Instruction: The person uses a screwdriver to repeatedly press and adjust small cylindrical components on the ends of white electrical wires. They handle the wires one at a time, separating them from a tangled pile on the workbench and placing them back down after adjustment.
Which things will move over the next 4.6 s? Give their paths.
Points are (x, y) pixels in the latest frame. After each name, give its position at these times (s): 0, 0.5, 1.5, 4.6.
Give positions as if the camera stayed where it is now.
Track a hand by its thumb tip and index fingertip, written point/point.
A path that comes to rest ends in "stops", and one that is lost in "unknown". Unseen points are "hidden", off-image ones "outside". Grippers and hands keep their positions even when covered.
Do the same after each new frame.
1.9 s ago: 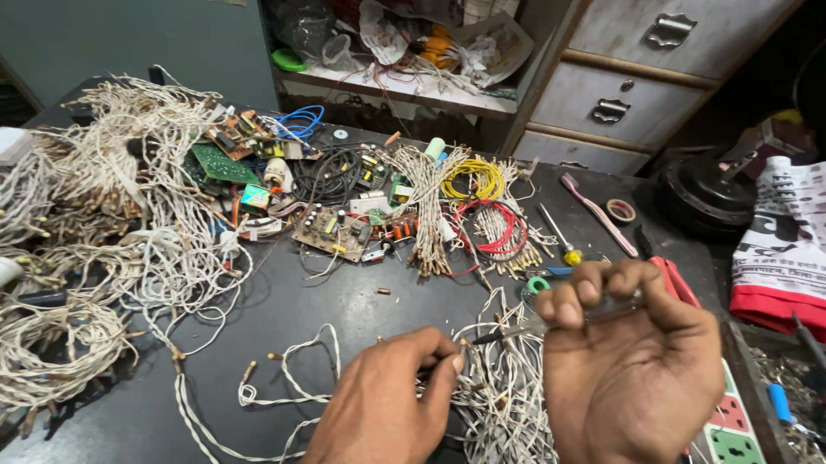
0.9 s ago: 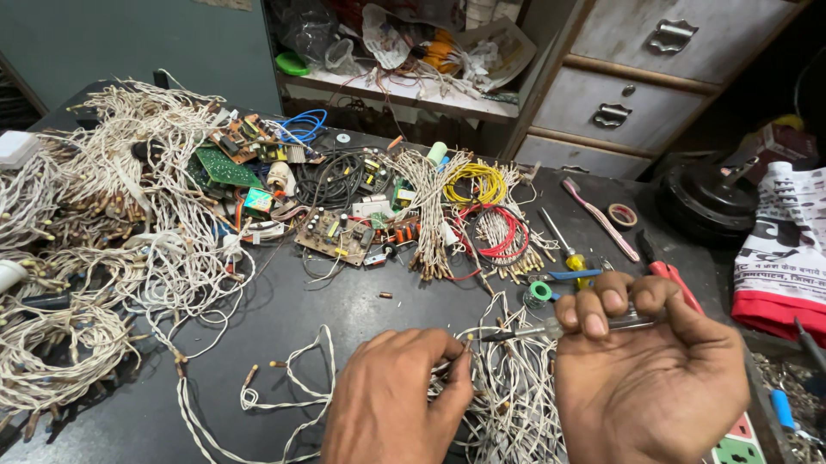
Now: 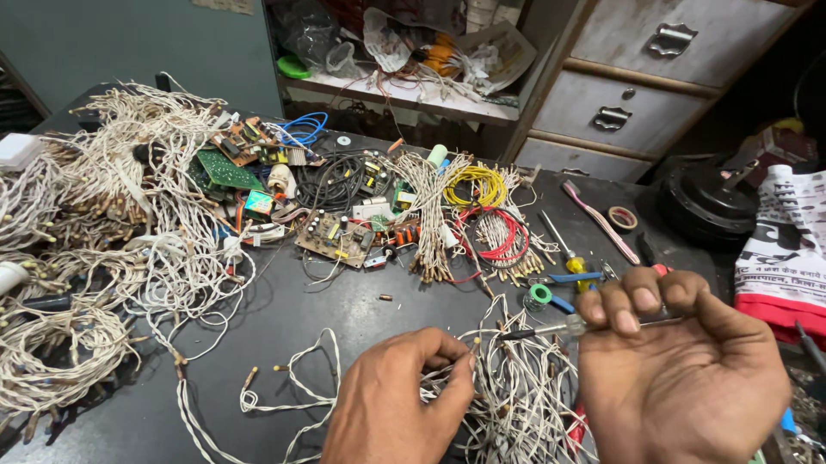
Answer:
tangled white string-light wire: (508, 400) (509, 398) (507, 398) (522, 350)
left hand: (465, 365)/(458, 353) (464, 367)/(455, 355) (463, 365)/(458, 355) (525, 385)/(517, 383)
right hand: (724, 295)/(684, 299) (710, 296)/(667, 302) (695, 293)/(660, 295) unknown

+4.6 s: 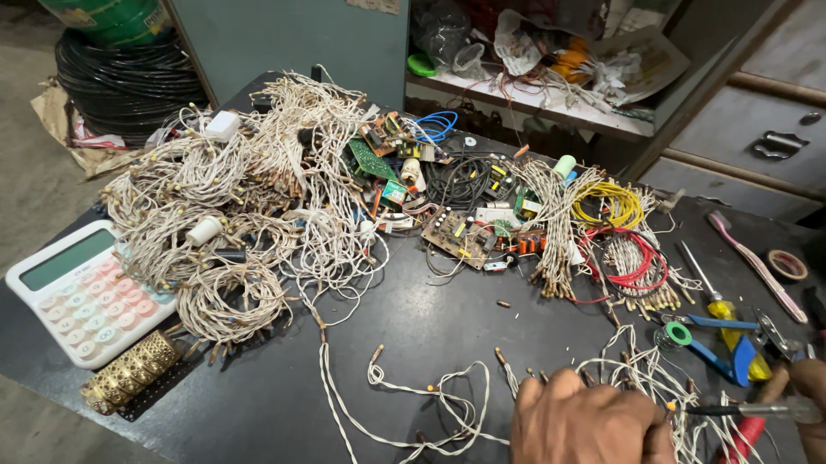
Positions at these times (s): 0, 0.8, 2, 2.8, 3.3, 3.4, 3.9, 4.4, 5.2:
clear-handled tester screwdriver: hidden (794, 407) (807, 408) (808, 409) (798, 407) (796, 407) (697, 405) (613, 403) (728, 390)
tangled white string-light wire: (652, 393) (675, 419) (675, 443) (675, 443) (674, 444) (673, 444) (656, 433) (590, 422) (619, 432)
left hand: (651, 433)/(640, 427) (649, 430)/(637, 419) (645, 424)/(632, 410) (641, 423)/(628, 408) (637, 423)/(626, 410) (638, 424)/(628, 411) (620, 370)/(615, 362) (581, 304)/(590, 314) (502, 387)/(461, 363)

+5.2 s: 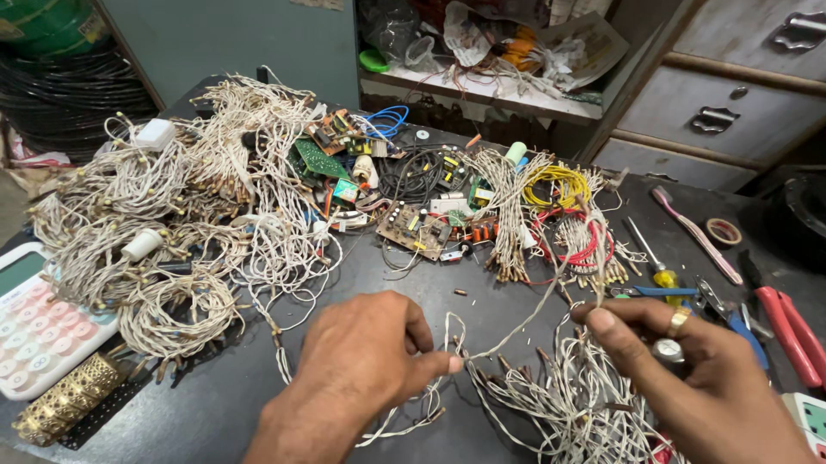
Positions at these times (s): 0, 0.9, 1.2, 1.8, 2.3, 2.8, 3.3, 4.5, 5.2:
clear-handled tester screwdriver: (667, 352) (620, 375) (605, 382) (605, 361) (595, 374) (603, 381) (588, 382) (762, 366) (723, 364)
tangled white string-light wire: (570, 402) (573, 391) (523, 401) (527, 385) (531, 390) (531, 397) (524, 396) (586, 392) (598, 418)
left hand: (457, 372)/(419, 353) (440, 328)/(415, 339) (460, 316)/(438, 325) (465, 344)/(441, 324) (483, 309)/(478, 297) (494, 328)/(497, 308) (504, 319)/(506, 296) (523, 339)/(520, 333) (547, 380)/(543, 374)
right hand: (604, 329)/(599, 323) (685, 313)/(697, 324) (541, 381)/(537, 355) (545, 337)/(532, 336) (537, 365)/(552, 384) (527, 344)/(533, 310) (524, 342)/(534, 312) outside outside

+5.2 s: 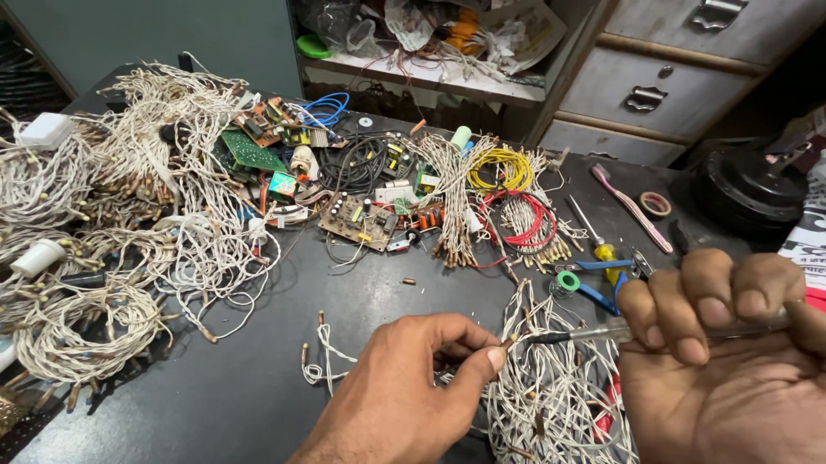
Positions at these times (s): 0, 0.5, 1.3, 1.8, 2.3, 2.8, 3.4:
clear-handled tester screwdriver: (652, 330) (652, 329) (611, 316) (621, 318) (623, 324) (635, 322) (630, 324)
tangled white string-light wire: (542, 393) (542, 389) (531, 382) (538, 371) (545, 362) (546, 369) (546, 371)
right hand: (802, 298)/(756, 339) (796, 308)/(744, 346) (745, 284)/(693, 294) (710, 296)/(690, 318) (744, 293)/(719, 334) (761, 299)/(734, 336) (758, 297)/(729, 338)

